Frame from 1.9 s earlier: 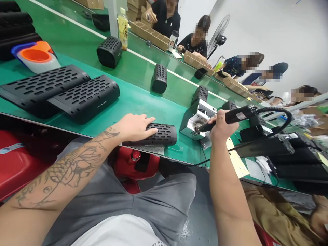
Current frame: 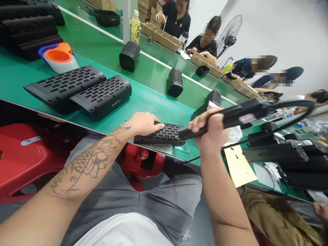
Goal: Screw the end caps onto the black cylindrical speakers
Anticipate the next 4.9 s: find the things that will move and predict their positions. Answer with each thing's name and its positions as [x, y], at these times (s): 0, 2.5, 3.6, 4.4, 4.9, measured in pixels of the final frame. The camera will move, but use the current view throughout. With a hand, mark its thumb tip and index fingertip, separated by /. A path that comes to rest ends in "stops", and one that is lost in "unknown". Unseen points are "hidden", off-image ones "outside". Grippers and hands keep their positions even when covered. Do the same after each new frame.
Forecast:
black electric screwdriver: [225, 118] hidden [248, 138] [245, 128] [232, 131]
black cylindrical speaker: [160, 134] [160, 134] [173, 76] stops
black cylindrical speaker: [175, 82] [175, 82] [188, 82] [159, 132] [157, 133]
left hand: [164, 124]/[157, 126] [142, 149]/[153, 127] [194, 96]/[182, 87] [137, 141]/[142, 116] [141, 144]/[140, 117]

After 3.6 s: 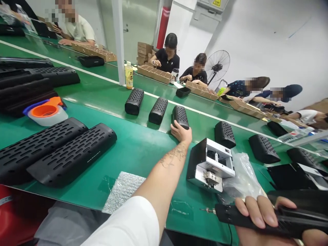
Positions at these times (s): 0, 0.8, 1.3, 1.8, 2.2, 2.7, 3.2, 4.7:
black electric screwdriver: [277, 220] [266, 211] outside outside outside [256, 185] [266, 189] hidden
black cylindrical speaker: [180, 118] [125, 243] [124, 234] [126, 226] [130, 217] [140, 210] [140, 207] [131, 228]
left hand: [189, 129]/[175, 121] [111, 217]/[123, 172] [118, 220]/[122, 173] [118, 218]/[122, 172] [118, 215]/[122, 172] [125, 213]/[128, 170] [126, 212]/[128, 170] outside
right hand: [311, 227]/[277, 204] [269, 205]/[248, 188] outside/[208, 237] outside/[190, 228] outside/[196, 223] [244, 169]/[239, 174] [261, 172]/[252, 178] unknown

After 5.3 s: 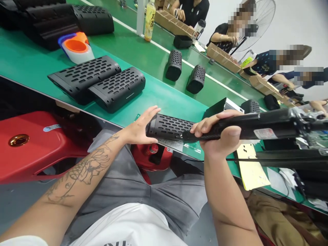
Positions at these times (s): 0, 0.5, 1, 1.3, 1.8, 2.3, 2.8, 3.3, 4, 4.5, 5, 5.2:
black electric screwdriver: [246, 128] [226, 117] [226, 120] [269, 115] [281, 127] [198, 106] [194, 110] [193, 113] [263, 123] [287, 143] [251, 130] [252, 132]
left hand: [156, 142]/[161, 109] [155, 138]/[161, 114] [155, 137]/[159, 113] [156, 137]/[158, 114] [158, 137]/[160, 114] [159, 139]/[163, 114] [160, 139]/[163, 115] [159, 138]/[161, 114] [170, 147]/[185, 131] [173, 142]/[185, 121] stops
right hand: [231, 128]/[217, 119] [201, 123]/[197, 123] [213, 119]/[206, 119] [263, 101]/[257, 111] [274, 113]/[259, 117] [181, 99]/[183, 103] [167, 114]/[175, 111] [162, 116]/[173, 113] [258, 110]/[253, 117] [273, 136]/[254, 131] [232, 128]/[226, 128] [228, 131]/[223, 131]

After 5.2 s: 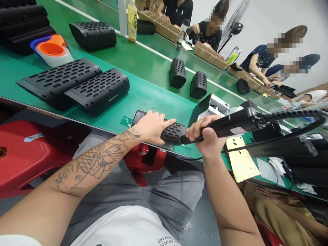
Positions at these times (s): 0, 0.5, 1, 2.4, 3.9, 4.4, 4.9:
black electric screwdriver: [225, 126] [237, 120] [243, 117] [197, 111] [177, 102] [165, 99] [163, 110]
black cylindrical speaker: [160, 128] [159, 128] [159, 128] [155, 130] [153, 130] [156, 127] [158, 124]
left hand: [162, 142]/[173, 121] [165, 141]/[172, 119] [163, 120]/[158, 116] [166, 122]/[158, 124] [155, 125]/[156, 125] unknown
right hand: [203, 127]/[203, 126] [220, 111]/[218, 115] [239, 105]/[237, 112] [168, 116]/[176, 119] [148, 100]/[158, 102] [132, 104]/[152, 105] [128, 120]/[146, 119]

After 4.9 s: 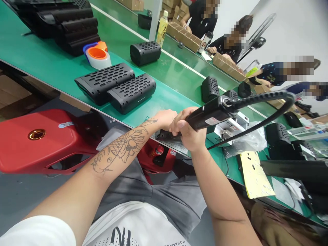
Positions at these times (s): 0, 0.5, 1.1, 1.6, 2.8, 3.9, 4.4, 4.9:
black electric screwdriver: [202, 118] [276, 122] [291, 138] [311, 149] [262, 141] [253, 139] [267, 132] [275, 138]
black cylindrical speaker: [180, 128] [184, 126] [198, 80] stops
black cylindrical speaker: [210, 90] [210, 90] [210, 90] [239, 80] [180, 133] stops
right hand: [174, 122]/[180, 122] [265, 110]/[264, 116] [265, 125]/[265, 129] [288, 139]/[290, 141] [237, 133]/[236, 136] [240, 132]/[234, 132] [263, 119]/[260, 125] [281, 137]/[245, 128]

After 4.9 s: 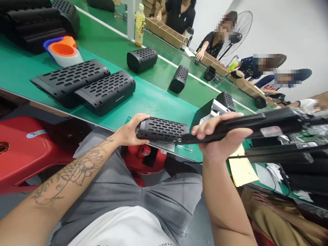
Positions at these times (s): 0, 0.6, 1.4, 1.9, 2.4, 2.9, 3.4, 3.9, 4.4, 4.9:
black electric screwdriver: [246, 128] [205, 114] [203, 118] [243, 121] [229, 119] [176, 107] [174, 115] [251, 108] [247, 125] [232, 124]
left hand: [148, 141]/[150, 117] [149, 143]/[151, 118] [148, 142]/[150, 118] [148, 140]/[149, 118] [151, 142]/[151, 118] [152, 144]/[153, 119] [153, 143]/[152, 119] [157, 167]/[162, 153] [164, 141]/[172, 121] [165, 140]/[174, 119]
right hand: [250, 127]/[221, 120] [186, 113]/[188, 115] [178, 125]/[182, 124] [242, 106]/[237, 115] [228, 117]/[204, 111] [158, 106]/[165, 110] [147, 120]/[159, 119] [241, 96]/[235, 104] [244, 113]/[238, 119] [220, 119]/[213, 120]

